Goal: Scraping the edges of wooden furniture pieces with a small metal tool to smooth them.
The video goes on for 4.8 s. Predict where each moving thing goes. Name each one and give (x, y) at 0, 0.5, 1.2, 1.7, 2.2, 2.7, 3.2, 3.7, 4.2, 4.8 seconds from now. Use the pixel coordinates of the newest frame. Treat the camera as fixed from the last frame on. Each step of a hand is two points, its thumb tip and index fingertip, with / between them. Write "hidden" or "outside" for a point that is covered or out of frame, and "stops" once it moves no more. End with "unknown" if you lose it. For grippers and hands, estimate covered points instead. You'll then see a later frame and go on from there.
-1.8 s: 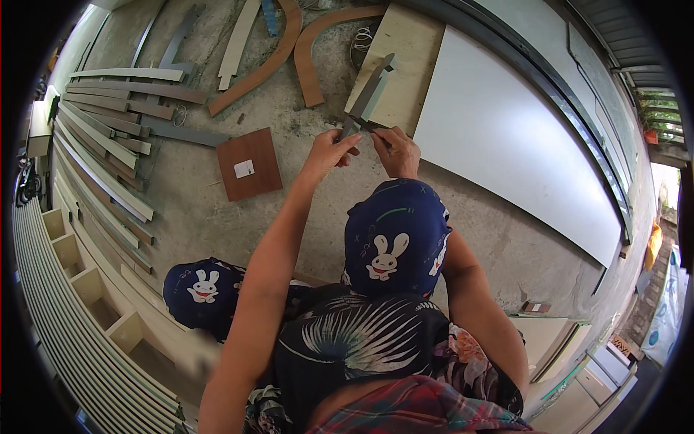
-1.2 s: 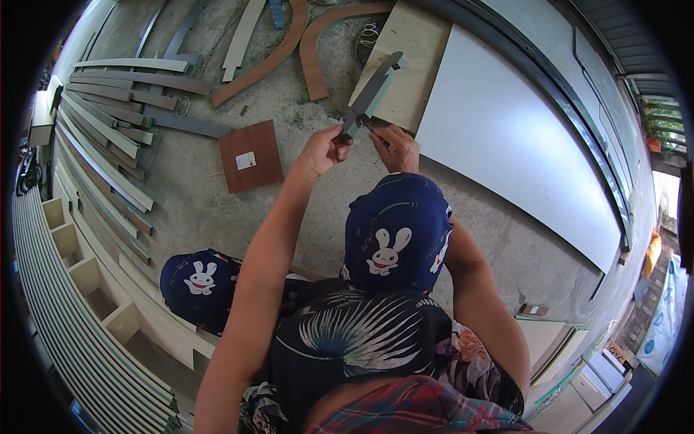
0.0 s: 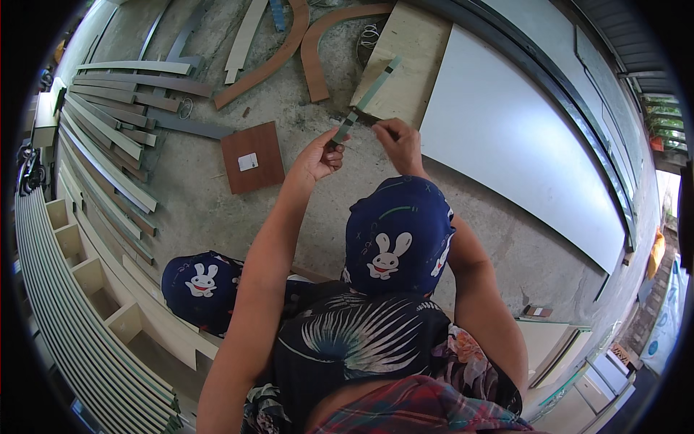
small metal scraper blade: (363, 122) (394, 78) (376, 96) (383, 83) (397, 78) (410, 73) (404, 75) (404, 89) (441, 123) (419, 130)
grey notched board: (369, 97) (364, 106) (364, 100) (362, 100) (363, 101) (362, 103) (345, 106) (325, 90) (414, 84) (424, 76)
left hand: (334, 126)/(347, 137) (327, 137)/(337, 144) (319, 140)/(332, 151) (319, 139)/(334, 151) (317, 140)/(331, 153) (312, 142)/(326, 155) (307, 144)/(320, 152) (300, 133)/(306, 137) (396, 130)/(392, 121) (346, 112)/(346, 98)
right hand: (375, 131)/(376, 130) (399, 87)/(399, 92) (383, 102)/(382, 106) (391, 92)/(393, 94) (388, 96)/(392, 98) (409, 80)/(410, 85) (408, 82)/(407, 87) (408, 100)/(404, 105) (441, 135)/(436, 140) (420, 142)/(417, 147)

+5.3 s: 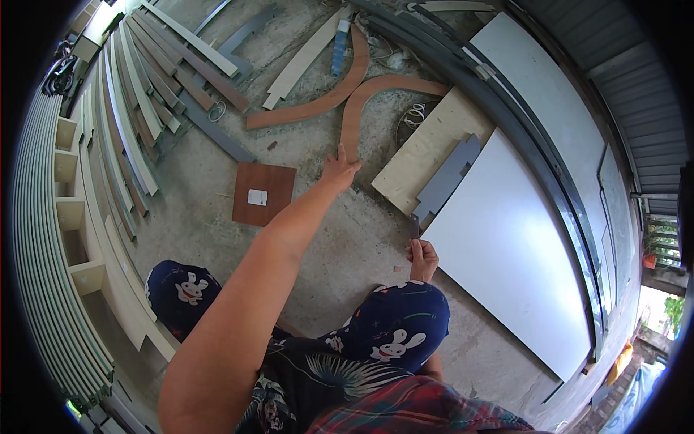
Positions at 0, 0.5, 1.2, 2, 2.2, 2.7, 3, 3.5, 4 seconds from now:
small metal scraper blade: (415, 227) (412, 226) (410, 225) (422, 214) (431, 208) (359, 194) (348, 209) (385, 180) hidden
curved brown wooden piece: (362, 92) (342, 119) (337, 128) (397, 165) (391, 192) (381, 198) (379, 199) (390, 193) (391, 194)
left hand: (347, 172)/(357, 163) (339, 213)/(341, 202) (333, 214)/(348, 194) (377, 184)/(384, 152) (368, 208)/(376, 190) (346, 220)/(341, 205) (342, 219)/(338, 209) (343, 214)/(338, 201) (340, 204)/(332, 197)
right hand: (415, 239)/(411, 244) (410, 237)/(406, 242) (409, 236)/(405, 241) (419, 227)/(414, 231) (430, 221)/(424, 224) (369, 203)/(364, 212) (362, 217)/(358, 226) (392, 190)/(393, 192) (484, 127)/(483, 132)

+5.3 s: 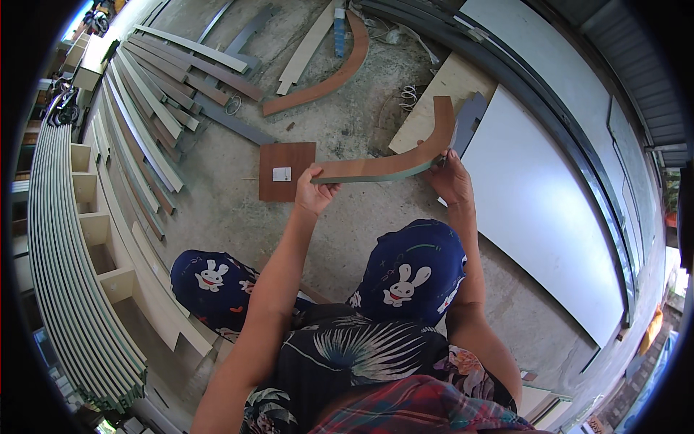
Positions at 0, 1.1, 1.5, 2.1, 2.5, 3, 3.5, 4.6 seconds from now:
small metal scraper blade: (442, 158) (402, 159) (430, 135) (457, 126) (471, 116) (380, 135) (411, 125) (392, 154)
curved brown wooden piece: (425, 158) (391, 163) (398, 157) (391, 157) (301, 107) (326, 135) (372, 146) (375, 161)
left hand: (316, 168)/(327, 164) (373, 186)/(373, 170) (372, 187)/(371, 170) (374, 182)/(370, 172) (315, 124)/(328, 125) (312, 136)/(333, 130) (370, 169)/(374, 170) (361, 178)/(355, 171)
right hand: (450, 152)/(442, 152) (413, 170)/(410, 176) (437, 144)/(435, 154) (460, 136)/(457, 143) (474, 133)/(468, 137) (388, 150)/(384, 154) (410, 141)/(404, 143) (406, 164)/(408, 161)

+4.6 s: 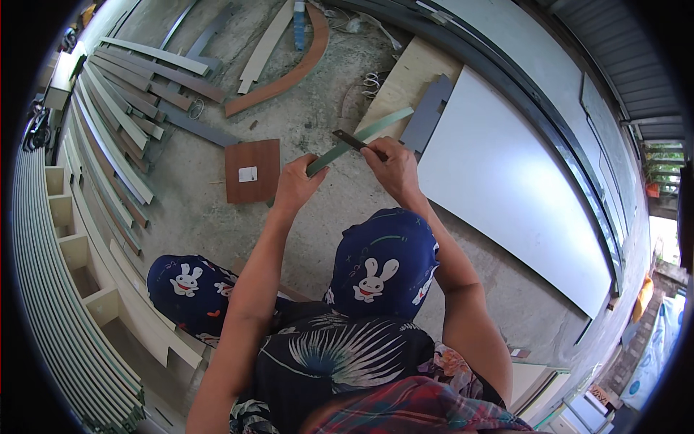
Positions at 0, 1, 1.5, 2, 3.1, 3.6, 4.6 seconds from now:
small metal scraper blade: (354, 142) (418, 103) (333, 123) (330, 114) (378, 180) (406, 160) (402, 124)
curved brown wooden piece: (338, 151) (327, 130) (297, 111) (329, 107) (340, 96) (383, 89) (383, 75)
left hand: (325, 170)/(318, 163) (317, 170)/(311, 173) (283, 138)/(305, 155) (288, 138)/(309, 153) (334, 125)/(354, 136) (381, 111)/(396, 122) (276, 156)/(278, 156)
right hand: (369, 151)/(372, 148) (418, 114)/(421, 120) (346, 138)/(350, 136) (345, 121)/(347, 117) (390, 188)/(387, 194) (414, 174)/(410, 179) (401, 137)/(399, 137)

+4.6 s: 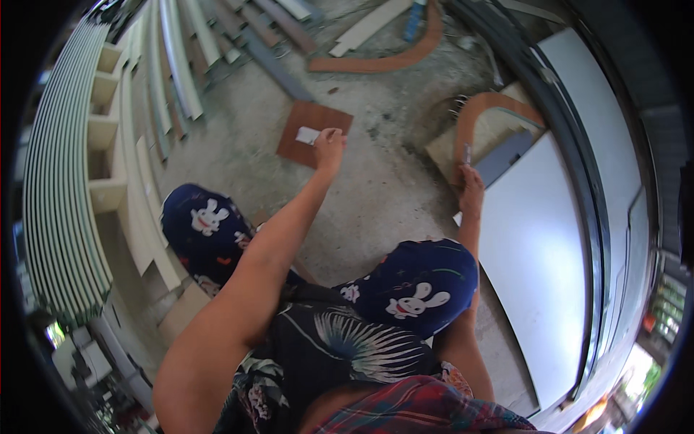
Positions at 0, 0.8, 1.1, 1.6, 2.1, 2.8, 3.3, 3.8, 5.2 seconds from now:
small metal scraper blade: (467, 156) (447, 147) (453, 163) (449, 173) (465, 178) (477, 176) (476, 144) (453, 153) (513, 175)
square red-brown panel with label: (313, 135) (313, 135) (307, 138) (308, 136) (365, 108) (448, 149) (445, 151) (400, 137) (340, 151)
left hand: (336, 131)/(339, 132) (297, 162)/(289, 171) (300, 156)/(294, 168) (303, 143)/(300, 158) (350, 113)/(341, 108) (415, 156)/(412, 139) (411, 156)/(410, 140) (370, 124)/(370, 120) (367, 141)/(360, 127)
right hand: (461, 168)/(459, 166) (450, 160)/(447, 164) (456, 175)/(453, 176) (451, 186)/(448, 186) (464, 190)/(456, 193) (473, 191)/(466, 196) (479, 158)/(474, 163) (459, 170)/(455, 176) (508, 217)/(492, 226)

